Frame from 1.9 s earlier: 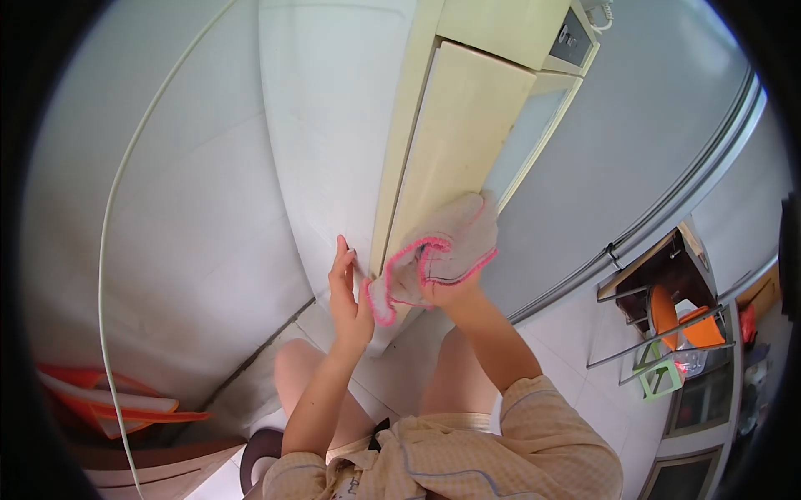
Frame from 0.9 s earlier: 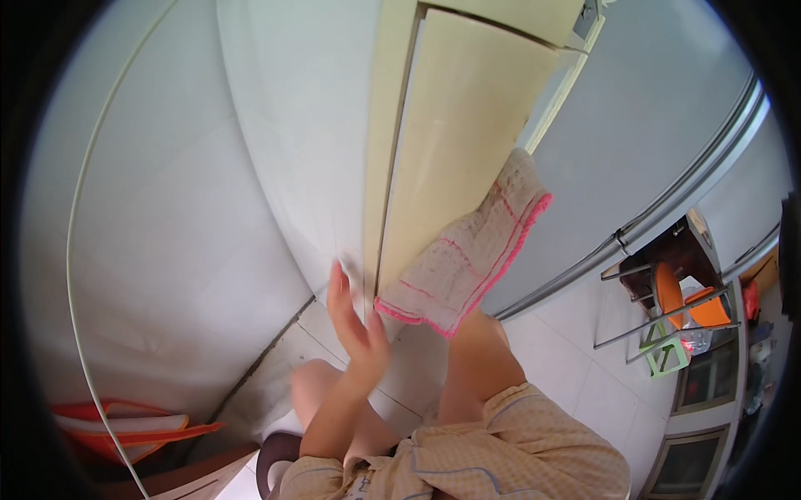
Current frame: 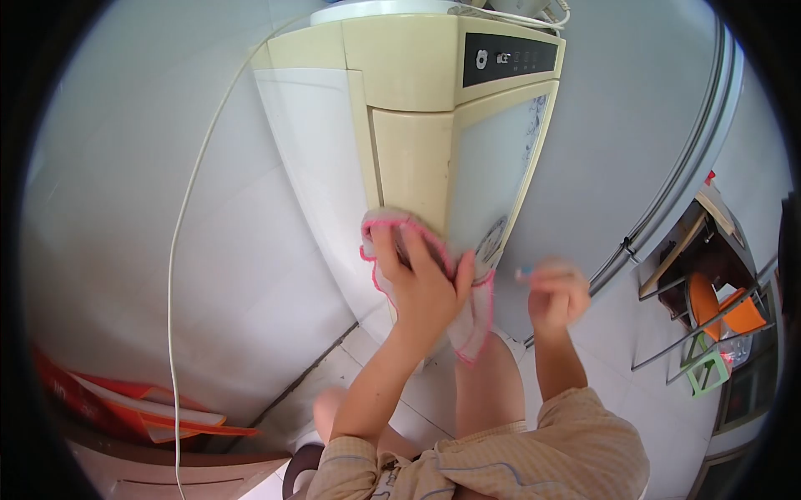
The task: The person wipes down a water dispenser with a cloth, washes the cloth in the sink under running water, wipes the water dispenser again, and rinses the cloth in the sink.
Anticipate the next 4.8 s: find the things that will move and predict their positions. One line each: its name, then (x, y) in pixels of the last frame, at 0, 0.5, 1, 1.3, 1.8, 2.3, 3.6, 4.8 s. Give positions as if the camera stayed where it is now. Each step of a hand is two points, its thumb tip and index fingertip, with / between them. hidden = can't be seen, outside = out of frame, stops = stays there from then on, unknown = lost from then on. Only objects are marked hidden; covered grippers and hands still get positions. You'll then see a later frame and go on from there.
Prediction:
grey cloth with pink trim: (423, 265) (396, 254) (404, 263) (405, 152) (403, 298) (407, 358) (418, 346) (399, 341)
left hand: (462, 257)/(405, 223) (447, 265)/(402, 231) (442, 268)/(422, 233) (448, 150)/(449, 77) (443, 304)/(422, 287) (399, 353)/(388, 345) (444, 339)/(436, 337) (427, 343)/(407, 324)
right hand: (549, 283)/(537, 285) (415, 84)/outside (462, 80)/(456, 26) (512, 100)/(517, 49) (425, 275)/(403, 258) (423, 332)/(412, 332) (429, 337)/(415, 337) (429, 346)/(413, 336)

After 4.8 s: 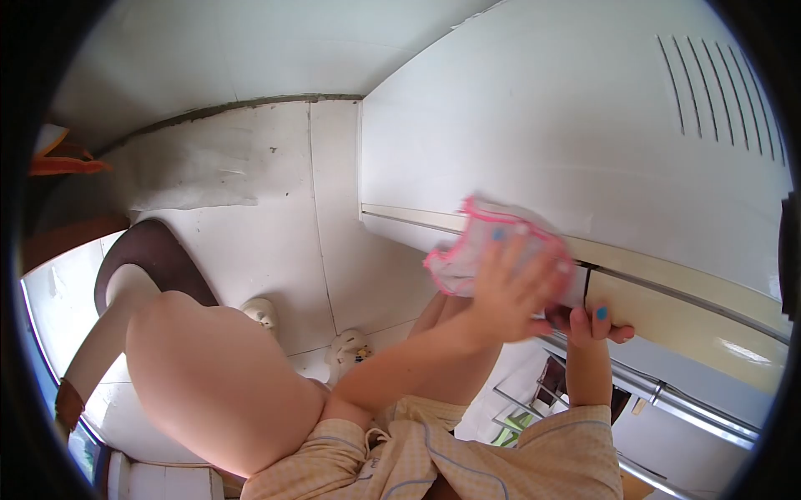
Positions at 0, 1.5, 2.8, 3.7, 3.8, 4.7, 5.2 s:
grey cloth with pink trim: (498, 250) (382, 217) hidden hidden hidden hidden hidden
left hand: (555, 323)/(557, 259) (384, 215)/(386, 196) unknown

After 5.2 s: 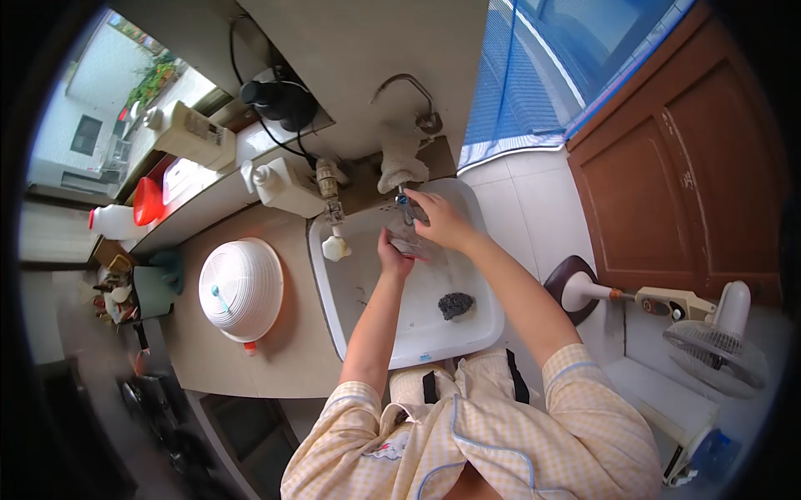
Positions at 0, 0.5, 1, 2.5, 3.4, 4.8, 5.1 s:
grey cloth with pink trim: (408, 237) (438, 233) (404, 235) (413, 241) (426, 234) stops
left hand: (384, 228)/(401, 218) (437, 225)/(440, 226) (395, 234)/(396, 229) (410, 212)/(418, 221) (402, 217)/(399, 218) (418, 215)/(426, 217) (423, 239)/(414, 234)
right hand: (418, 222)/(410, 189) (449, 229)/(452, 214) (418, 215)/(418, 212) (421, 210)/(412, 227) (455, 228)/(458, 225) (419, 209)/(418, 215) (432, 225)/(438, 224)

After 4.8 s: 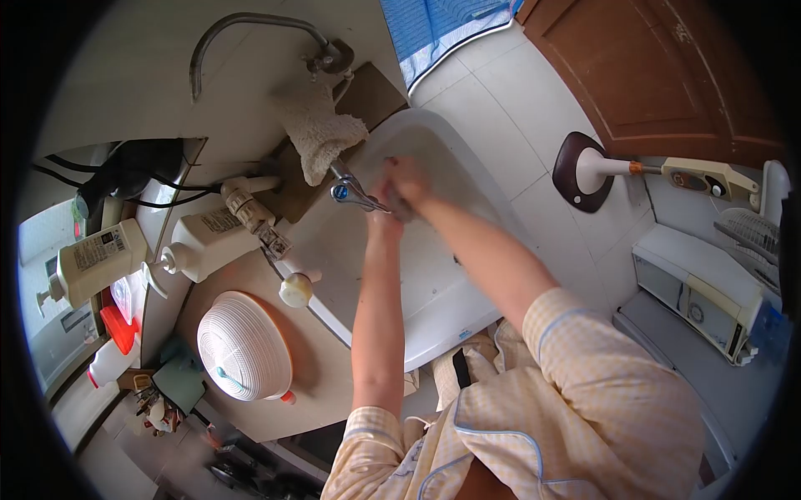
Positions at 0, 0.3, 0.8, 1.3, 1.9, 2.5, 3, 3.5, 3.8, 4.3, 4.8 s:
grey cloth with pink trim: (397, 200) (395, 197) (396, 196) (398, 202) (390, 197) (389, 197) (380, 203) (405, 207) (393, 199) (396, 280) (417, 344)
left hand: (380, 176)/(392, 172) (400, 204)/(387, 202) (353, 200)/(361, 191) (378, 177)/(392, 178) (373, 185)/(382, 182) (380, 180)/(378, 180) (369, 185)/(379, 188) (394, 164)/(404, 177) (366, 188)/(379, 185) (376, 265)/(380, 266) (396, 343)/(422, 306)
right hand: (377, 170)/(381, 176) (403, 184)/(410, 177) (413, 190)/(400, 185) (384, 180)/(391, 178) (396, 195)/(391, 175) (407, 185)/(397, 189) (377, 177)/(382, 202) (401, 188)/(411, 197) (414, 205)/(398, 190) (425, 280)/(386, 259) (414, 325)/(411, 321)

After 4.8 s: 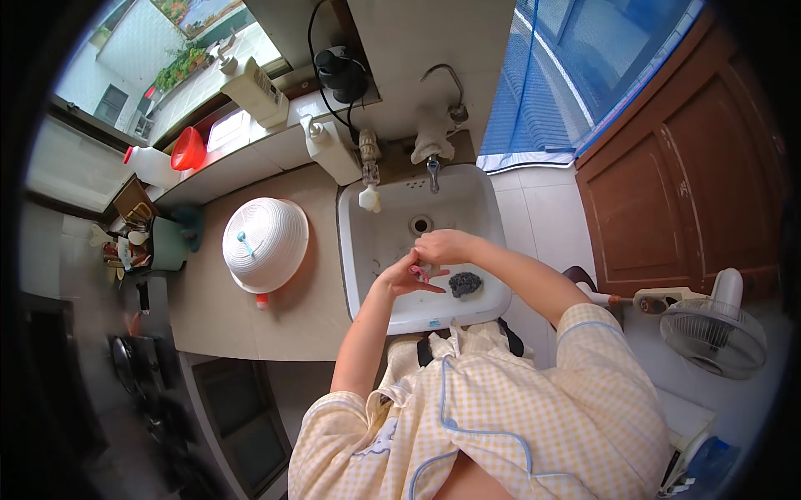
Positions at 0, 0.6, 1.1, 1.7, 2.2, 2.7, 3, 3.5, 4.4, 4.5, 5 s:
grey cloth with pink trim: (421, 269) (430, 242) (436, 247) (442, 271) (437, 282) (461, 324) (503, 390) (560, 480) (661, 440) (668, 438) (676, 415)
left hand: (417, 247)/(436, 249) (437, 259)/(431, 261) (433, 249)/(431, 244) (441, 258)/(439, 256) (433, 293)/(429, 274) (451, 315)/(452, 309) (519, 384)/(521, 380) (567, 475)/(573, 469) (662, 434)/(656, 443) (671, 431)/(665, 442) (678, 423)/(679, 417)
right hand: (425, 256)/(426, 253) (437, 243)/(436, 239) (439, 257)/(439, 252) (437, 279)/(443, 273) (444, 294)/(445, 274) (453, 337)/(472, 312) (514, 385)/(516, 379) (569, 484)/(568, 481) (659, 449)/(664, 445) (666, 442)/(672, 438) (693, 443)/(698, 439)

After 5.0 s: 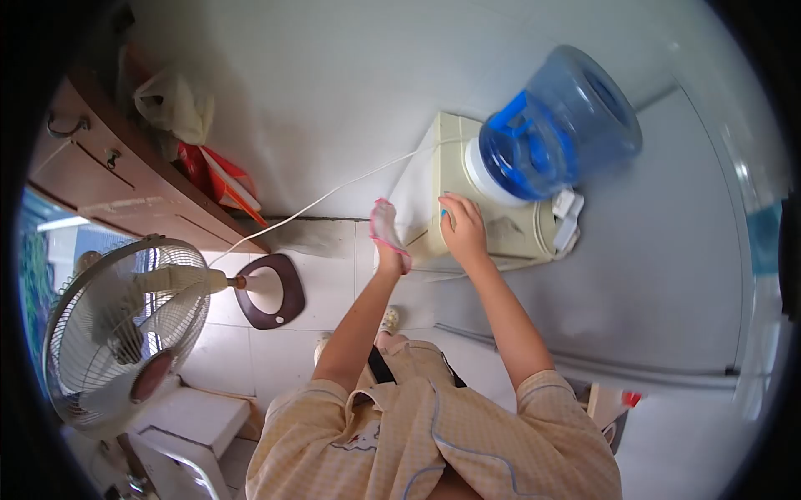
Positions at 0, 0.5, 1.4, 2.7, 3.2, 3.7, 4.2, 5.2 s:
grey cloth with pink trim: (386, 230) (417, 174) (417, 200) (395, 220) (402, 210) (393, 204) (389, 220) (376, 258)
left hand: (404, 226)/(399, 216) (442, 192)/(434, 167) (444, 220)/(438, 201) (402, 218)/(401, 206) (417, 220)/(414, 201) (407, 204)/(402, 188) (399, 214)/(396, 205) (379, 248)/(375, 243)
right hand: (448, 214)/(444, 200) (436, 197)/(443, 169) (443, 192)/(446, 170) (416, 260)/(416, 252) stops

